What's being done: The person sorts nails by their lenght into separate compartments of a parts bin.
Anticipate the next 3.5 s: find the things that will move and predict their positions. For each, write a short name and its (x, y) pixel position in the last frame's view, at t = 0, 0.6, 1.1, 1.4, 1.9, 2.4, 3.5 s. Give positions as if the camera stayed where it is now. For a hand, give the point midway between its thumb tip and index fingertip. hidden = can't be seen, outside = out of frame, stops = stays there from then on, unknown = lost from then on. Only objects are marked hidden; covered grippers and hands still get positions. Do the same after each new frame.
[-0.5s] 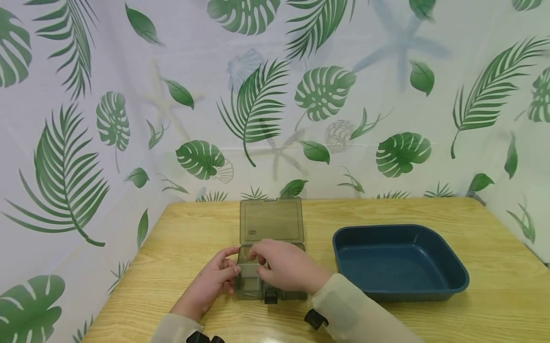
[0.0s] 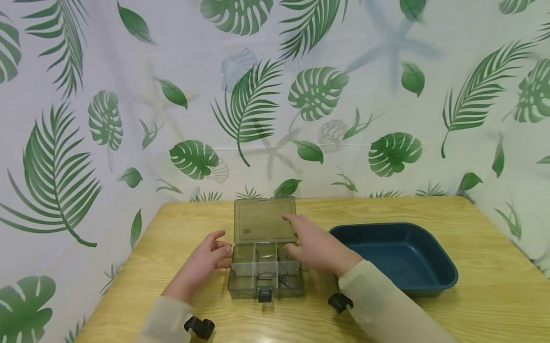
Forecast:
translucent gray parts box with hinged lid: (266, 252) (266, 251) (268, 253) (267, 252) (269, 269) stops
left hand: (241, 232) (250, 219) (247, 215) (243, 214) (242, 233) (272, 266) (276, 261)
right hand: (290, 224) (300, 215) (305, 212) (306, 209) (298, 229) (281, 268) (282, 261)

